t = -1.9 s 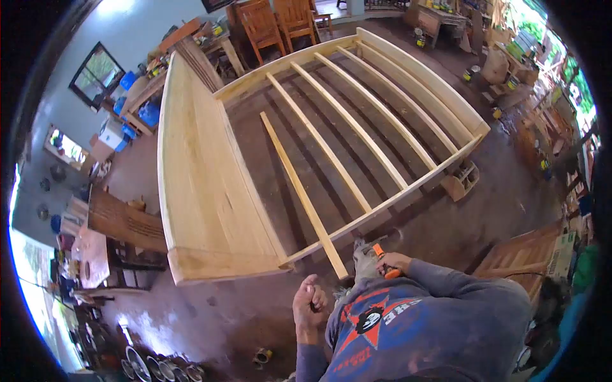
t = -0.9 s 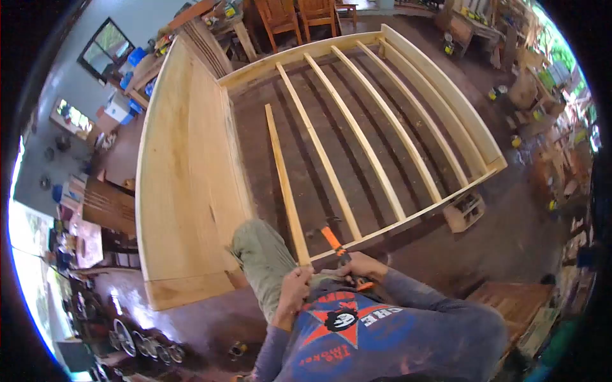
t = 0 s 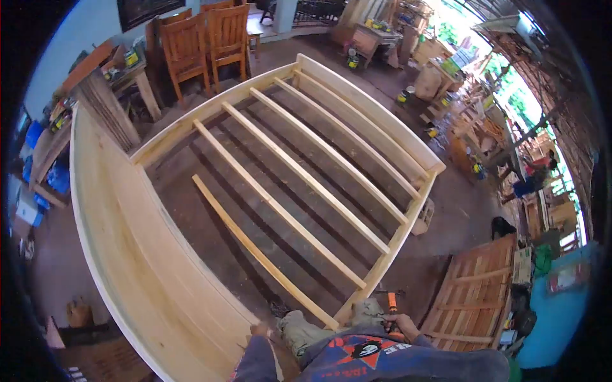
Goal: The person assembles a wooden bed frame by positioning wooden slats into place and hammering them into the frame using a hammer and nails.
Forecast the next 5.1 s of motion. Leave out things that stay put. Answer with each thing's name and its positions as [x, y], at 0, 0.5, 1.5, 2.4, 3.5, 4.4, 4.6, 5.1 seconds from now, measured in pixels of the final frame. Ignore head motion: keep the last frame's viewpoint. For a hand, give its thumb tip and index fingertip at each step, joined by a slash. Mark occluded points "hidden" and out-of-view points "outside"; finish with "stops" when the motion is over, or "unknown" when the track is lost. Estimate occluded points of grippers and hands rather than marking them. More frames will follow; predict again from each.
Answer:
claw hammer with orange and black handle: [393, 308] [333, 277] [280, 149] [192, 126] [187, 129] [192, 130] [191, 129] [186, 102]
left hand: [267, 321]/[268, 321] [230, 293]/[234, 301] [186, 204]/[184, 207] [183, 107]/[190, 108] [181, 102]/[184, 103] [183, 102]/[183, 108] [181, 99]/[181, 105] [172, 96]/[174, 98]
right hand: [387, 314]/[387, 318] [326, 285]/[327, 291] [268, 158]/[272, 160] [186, 130]/[185, 129] [187, 125]/[184, 130] [191, 127]/[187, 131] [190, 126]/[186, 129] [179, 104]/[179, 108]

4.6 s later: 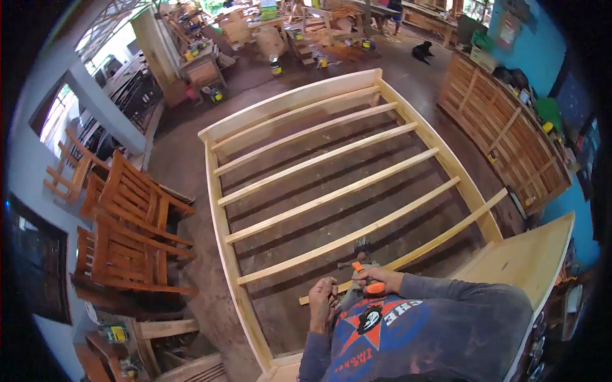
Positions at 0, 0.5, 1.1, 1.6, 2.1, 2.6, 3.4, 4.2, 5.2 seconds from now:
claw hammer with orange and black handle: [363, 273] [336, 272] [287, 261] [236, 266] [225, 296] [225, 329] [222, 338] stops
left hand: [327, 280]/[334, 282] [303, 297]/[308, 294] [257, 331]/[260, 327] [233, 338]/[238, 336] [227, 352]/[230, 351] [256, 339]/[258, 338] [254, 339]/[257, 338] [260, 359]/[257, 360] [261, 358]/[262, 359]
right hand: [353, 276]/[361, 280] [336, 284]/[342, 284] [291, 269]/[300, 266] [245, 270]/[251, 266] [230, 297]/[235, 292] [224, 326]/[222, 323] [223, 339]/[223, 337] [223, 337]/[224, 336] [228, 340]/[225, 339]

